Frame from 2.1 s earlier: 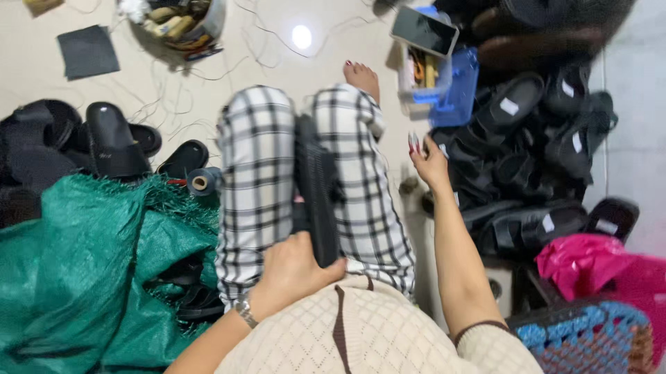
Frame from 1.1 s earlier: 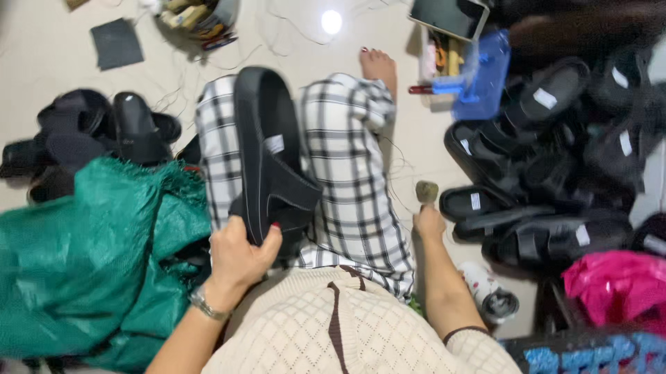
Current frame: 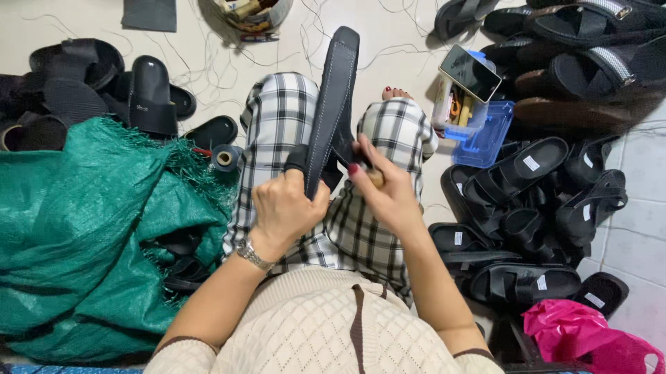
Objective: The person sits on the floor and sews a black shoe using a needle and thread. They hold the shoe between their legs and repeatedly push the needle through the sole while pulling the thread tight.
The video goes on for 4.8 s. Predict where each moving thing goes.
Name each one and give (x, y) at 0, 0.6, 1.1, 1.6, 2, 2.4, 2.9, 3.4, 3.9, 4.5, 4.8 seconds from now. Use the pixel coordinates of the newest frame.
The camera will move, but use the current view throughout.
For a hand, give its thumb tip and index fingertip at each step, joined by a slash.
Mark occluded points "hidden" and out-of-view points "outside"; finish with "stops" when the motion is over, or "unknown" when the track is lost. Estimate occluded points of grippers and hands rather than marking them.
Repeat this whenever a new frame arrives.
black sandal: (333, 112) (342, 120) (348, 119) (347, 118) (348, 122) (348, 122) (348, 122) (355, 124) stops
wooden-handled sewing awl: (368, 178) (388, 207) (385, 212) (382, 210) (389, 214) (389, 214) (411, 221) (431, 233) (403, 224) (423, 217) (399, 205)
sewing thread: hidden hidden hidden hidden hidden hidden (342, 203) (391, 211) (373, 206) (340, 197) (340, 191)
left hand: (323, 183)/(301, 190) (318, 191)/(287, 167) (339, 218)/(333, 166) (347, 216)/(317, 183) (318, 294)/(340, 277) (281, 269)/(292, 266) (330, 216)/(330, 206) (353, 223)/(329, 196) (358, 225)/(336, 180) unknown
right hand: (350, 170)/(358, 139) (384, 215)/(362, 186) (380, 222)/(358, 198) (378, 217)/(355, 193) (338, 268)/(323, 247) (347, 254)/(329, 235) (411, 231)/(394, 213) (447, 220)/(445, 221) (385, 210)/(379, 211) (414, 227)/(403, 197) (397, 213)/(371, 193)

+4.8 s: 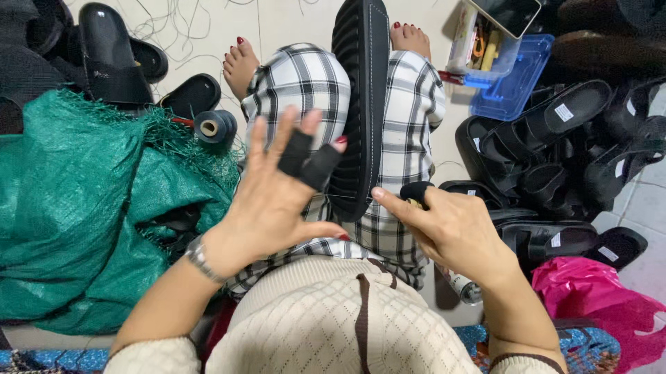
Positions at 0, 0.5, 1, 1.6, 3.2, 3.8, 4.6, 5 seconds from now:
wooden-handled sewing awl: (413, 204) (418, 206) (403, 206) (405, 211) (557, 232) (404, 238) (448, 192) (418, 203)
sewing thread: (338, 196) (338, 196) (345, 200) (355, 205) (347, 189) (349, 209) (346, 211) (347, 204)
left hand: (338, 239)/(340, 141) (354, 223)/(359, 143) (368, 213)/(352, 147) (331, 227)/(350, 209) (244, 173)/(226, 162) (322, 238)/(314, 236) (299, 243)/(291, 263) (346, 237)/(350, 137)
right hand: (411, 212)/(380, 193) (429, 217)/(380, 191) (411, 206)/(372, 188) (393, 211)/(389, 202) (561, 224)/(563, 209) (379, 233)/(373, 228) (423, 181)/(432, 172) (411, 213)/(387, 193)

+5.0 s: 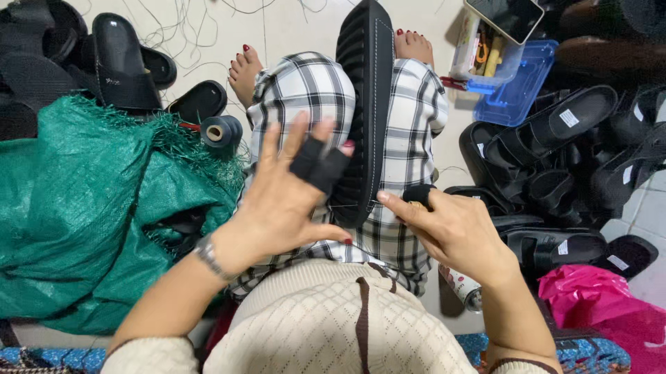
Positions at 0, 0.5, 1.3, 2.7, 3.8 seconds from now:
wooden-handled sewing awl: (415, 206) (415, 205) (401, 204) (654, 219) (459, 200)
sewing thread: (343, 206) (346, 203) (351, 199) (496, 200) (344, 208)
left hand: (343, 239)/(346, 140) (372, 224)/(362, 147) (344, 212)/(345, 198) (160, 162)/(129, 165) (188, 164)/(157, 178)
right hand: (408, 216)/(383, 195) (417, 225)/(383, 194) (395, 208)/(385, 199) (645, 191)/(638, 197) (452, 201)/(436, 179)

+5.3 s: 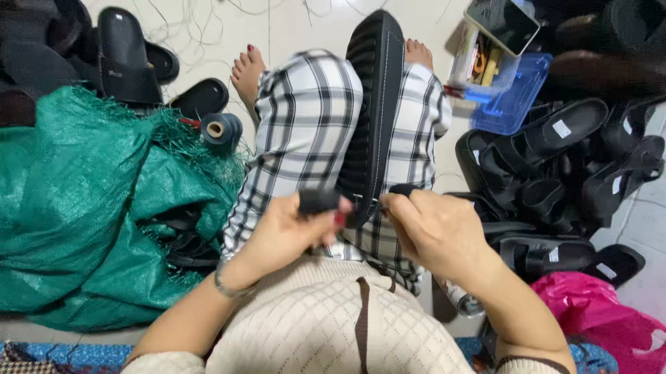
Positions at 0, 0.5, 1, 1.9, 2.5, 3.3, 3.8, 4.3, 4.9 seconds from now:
wooden-handled sewing awl: (406, 207) (465, 252) (415, 221) (449, 229) (479, 164) (420, 199) (410, 199) (411, 208) (403, 202)
sewing thread: (355, 201) (351, 201) (379, 208) (358, 215) (350, 211) (349, 201) (351, 207) (353, 213) (348, 195)
left hand: (342, 223)/(349, 214) (361, 221)/(344, 183) (371, 226)/(360, 172) (345, 268)/(341, 264) (277, 229)/(277, 241) (360, 229)/(368, 140) (373, 223)/(364, 147) (340, 235)/(348, 219) (339, 203)/(342, 192)
right hand: (394, 212)/(391, 208) (454, 255)/(434, 218) (394, 216)/(397, 205) (421, 229)/(410, 232) (450, 163)/(448, 144) (416, 212)/(386, 191) (412, 219)/(383, 190) (401, 212)/(399, 203) (394, 208)/(382, 195)

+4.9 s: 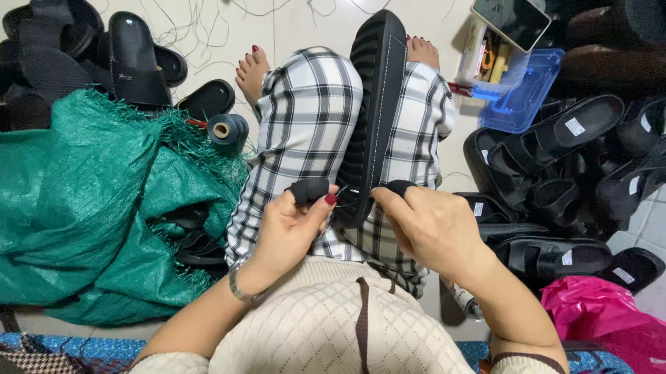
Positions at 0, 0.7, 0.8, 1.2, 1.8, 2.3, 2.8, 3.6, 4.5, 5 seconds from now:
wooden-handled sewing awl: (399, 201) (428, 217) (420, 217) (440, 231) (592, 193) (438, 194) (441, 199) (411, 203) (401, 208) (426, 213)
sewing thread: (343, 193) (353, 189) (377, 207) (411, 231) (348, 195) (375, 205) (347, 204) hidden (356, 197) (368, 201)
left hand: (334, 202)/(338, 191) (378, 235)/(335, 196) (378, 230)/(337, 209) (374, 228)/(336, 218) (210, 165)/(195, 135) (355, 216)/(341, 194) (221, 156)/(190, 154) (367, 228)/(363, 146) (362, 226)/(340, 212) (366, 234)/(353, 175)
right hand: (390, 207)/(377, 193) (394, 219)/(394, 205) (388, 220)/(387, 216) (411, 234)/(414, 233) (575, 181)/(591, 153) (413, 194)/(408, 199) (439, 201)/(415, 179) (423, 220)/(381, 192) (400, 216)/(381, 201) (392, 224)/(391, 224)

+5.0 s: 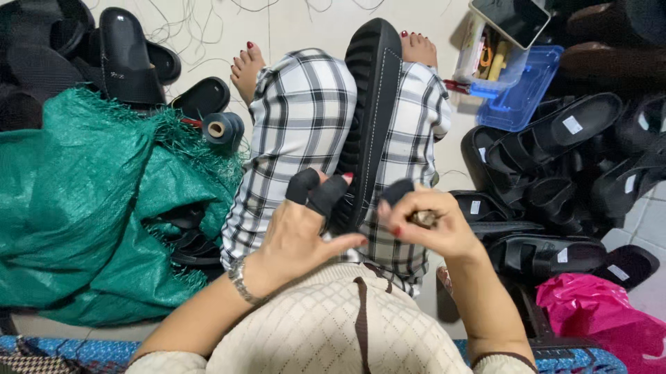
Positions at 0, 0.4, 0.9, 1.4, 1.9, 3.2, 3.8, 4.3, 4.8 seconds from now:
wooden-handled sewing awl: (423, 218) (439, 218) (426, 227) (406, 202) (412, 201) (401, 202) (457, 242) (425, 236) (573, 182)
sewing thread: (364, 206) (343, 197) (350, 206) (352, 223) (342, 202) (345, 209) (342, 197) (370, 205) (491, 181)
left hand: (362, 237)/(349, 178) (284, 207)/(294, 186) (329, 252)/(309, 245) (331, 262)/(302, 270) (342, 238)/(343, 143) (326, 228)/(339, 214) (342, 222)/(317, 179) (361, 226)/(350, 173) (220, 188)/(205, 177)
right hand: (388, 229)/(387, 229) (457, 193)/(462, 193) (391, 224)/(389, 224) (376, 186)/(377, 189) (402, 212)/(378, 193) (389, 207)/(385, 194) (442, 249)/(423, 210) (405, 238)/(395, 228) (551, 163)/(562, 143)

